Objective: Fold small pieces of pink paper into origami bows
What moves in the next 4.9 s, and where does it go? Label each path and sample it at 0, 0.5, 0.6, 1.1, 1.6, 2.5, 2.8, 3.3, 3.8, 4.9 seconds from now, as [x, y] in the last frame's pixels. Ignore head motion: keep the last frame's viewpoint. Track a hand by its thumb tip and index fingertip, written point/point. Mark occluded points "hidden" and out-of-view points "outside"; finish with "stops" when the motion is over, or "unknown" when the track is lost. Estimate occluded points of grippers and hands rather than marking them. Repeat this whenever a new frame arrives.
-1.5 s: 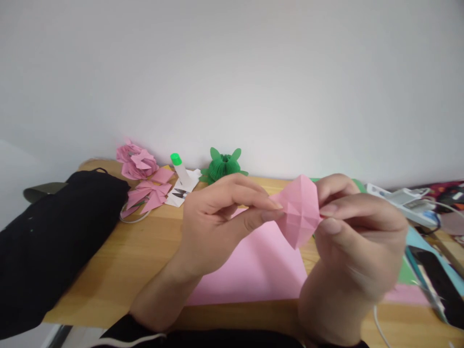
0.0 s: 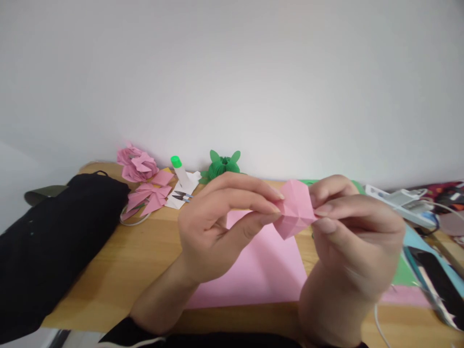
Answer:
small creased pink origami paper: [294, 210] [295, 211] [295, 212] [293, 211] [289, 208] [285, 226] [283, 225] [284, 226] [280, 223] [276, 225]
left hand: [282, 211]/[290, 214] [282, 212]/[286, 218] [283, 216]/[289, 219] [290, 223]/[292, 210] [273, 207]/[275, 192] [276, 196]/[265, 217] [286, 214]/[268, 226] [285, 210]/[274, 218] [273, 192]/[272, 216] [280, 194]/[269, 216]
right hand: [312, 217]/[326, 214] [309, 216]/[325, 214] [309, 215]/[325, 214] [311, 217]/[324, 215] [310, 218]/[324, 214] [314, 229]/[317, 223] [315, 231]/[318, 225] [313, 230]/[317, 226] [305, 225]/[313, 222] [299, 228]/[309, 223]

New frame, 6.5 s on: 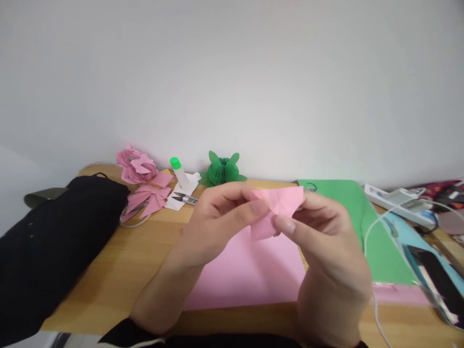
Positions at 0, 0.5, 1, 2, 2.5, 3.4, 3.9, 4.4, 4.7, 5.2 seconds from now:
small creased pink origami paper: [276, 207] [271, 214] [282, 208] [295, 207] [295, 202] [292, 203] [294, 202] [298, 200] [299, 201] [299, 206]
left hand: [269, 198]/[265, 216] [276, 198]/[276, 202] [274, 199]/[272, 208] [282, 220]/[297, 200] [292, 231]/[297, 197] [283, 220]/[305, 204] [282, 217]/[288, 205] [279, 213]/[290, 210] [284, 218]/[293, 206] [280, 214]/[285, 210]
right hand: [273, 218]/[273, 219] [269, 222]/[270, 219] [279, 209]/[281, 219] [292, 203]/[287, 207] [292, 200]/[288, 199] [294, 206]/[288, 205] [291, 203]/[290, 202] [288, 207]/[290, 221] [291, 207]/[292, 229] [315, 198]/[305, 201]

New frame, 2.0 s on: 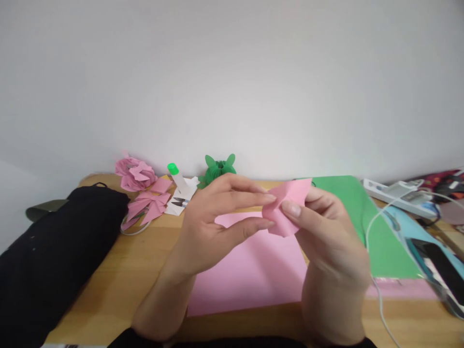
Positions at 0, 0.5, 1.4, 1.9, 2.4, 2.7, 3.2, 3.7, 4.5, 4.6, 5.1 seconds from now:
left hand: [273, 219]/[284, 199] [283, 230]/[284, 196] [274, 220]/[290, 203] [273, 217]/[276, 204] [270, 213]/[277, 209] [275, 217]/[280, 206] [270, 214]/[273, 210] [264, 211]/[259, 204] stops
right hand: [281, 202]/[277, 207] [282, 199]/[278, 199] [283, 205]/[278, 205] [281, 203]/[280, 202] [278, 206]/[280, 220] [280, 206]/[282, 228] [301, 196]/[293, 199] [301, 204]/[309, 195] [305, 202]/[313, 179] [304, 203]/[317, 184] [292, 212]/[307, 198]

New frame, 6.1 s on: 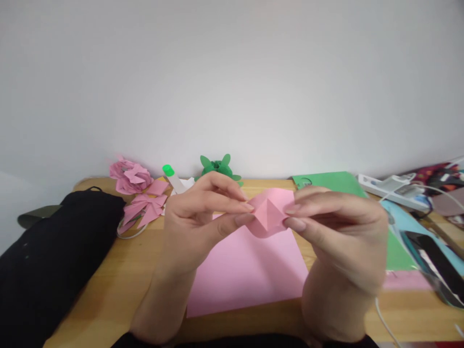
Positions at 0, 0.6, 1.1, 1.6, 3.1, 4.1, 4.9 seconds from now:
small creased pink origami paper: [270, 212] [270, 211] [269, 213] [267, 214] [269, 213] [270, 211] [263, 196]
left hand: [257, 218]/[257, 210] [258, 218]/[256, 213] [258, 220]/[260, 216] [258, 221]/[261, 217] [257, 224]/[259, 218] [259, 222]/[261, 216] [248, 208]/[246, 200]
right hand: [280, 219]/[296, 215] [278, 217]/[294, 215] [280, 217]/[292, 216] [281, 217]/[292, 216] [283, 219]/[296, 214] [279, 217]/[296, 215] [287, 212]/[294, 187]

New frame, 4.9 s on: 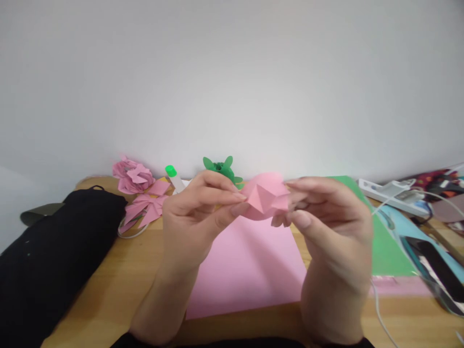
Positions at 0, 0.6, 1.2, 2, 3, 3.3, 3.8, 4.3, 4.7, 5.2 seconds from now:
small creased pink origami paper: [265, 196] [268, 203] [270, 206] [272, 207] [268, 210] [270, 213] [273, 216] [272, 220] stops
left hand: [251, 207]/[249, 199] [256, 212]/[252, 201] [266, 225]/[257, 205] [262, 221]/[261, 206] [263, 221]/[260, 204] [264, 222]/[266, 208] [265, 229]/[269, 217] [267, 227]/[269, 219] [267, 227]/[271, 219] [267, 225]/[275, 218]
right hand: [288, 212]/[295, 188] [273, 215]/[288, 184] [268, 223]/[287, 187] [269, 227]/[286, 190] [274, 222]/[289, 203] [277, 221]/[290, 205] [283, 223]/[293, 210] [280, 225]/[288, 213] [276, 222]/[287, 215] [270, 222]/[281, 215]

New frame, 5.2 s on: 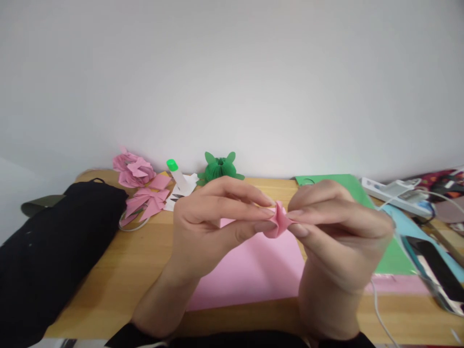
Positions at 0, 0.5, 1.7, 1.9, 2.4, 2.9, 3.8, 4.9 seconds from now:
left hand: [276, 223]/[288, 217] [278, 224]/[294, 218] [280, 225]/[284, 222] [280, 220]/[282, 223] [276, 214]/[281, 218] [275, 215]/[283, 214] [279, 214]/[285, 211] [282, 216]/[284, 216]
right hand: [279, 221]/[294, 214] [283, 223]/[294, 215] [276, 219]/[286, 219] [275, 219]/[284, 218] [274, 215]/[279, 212] [275, 215]/[282, 212] [278, 212]/[279, 209] [282, 211]/[281, 216]

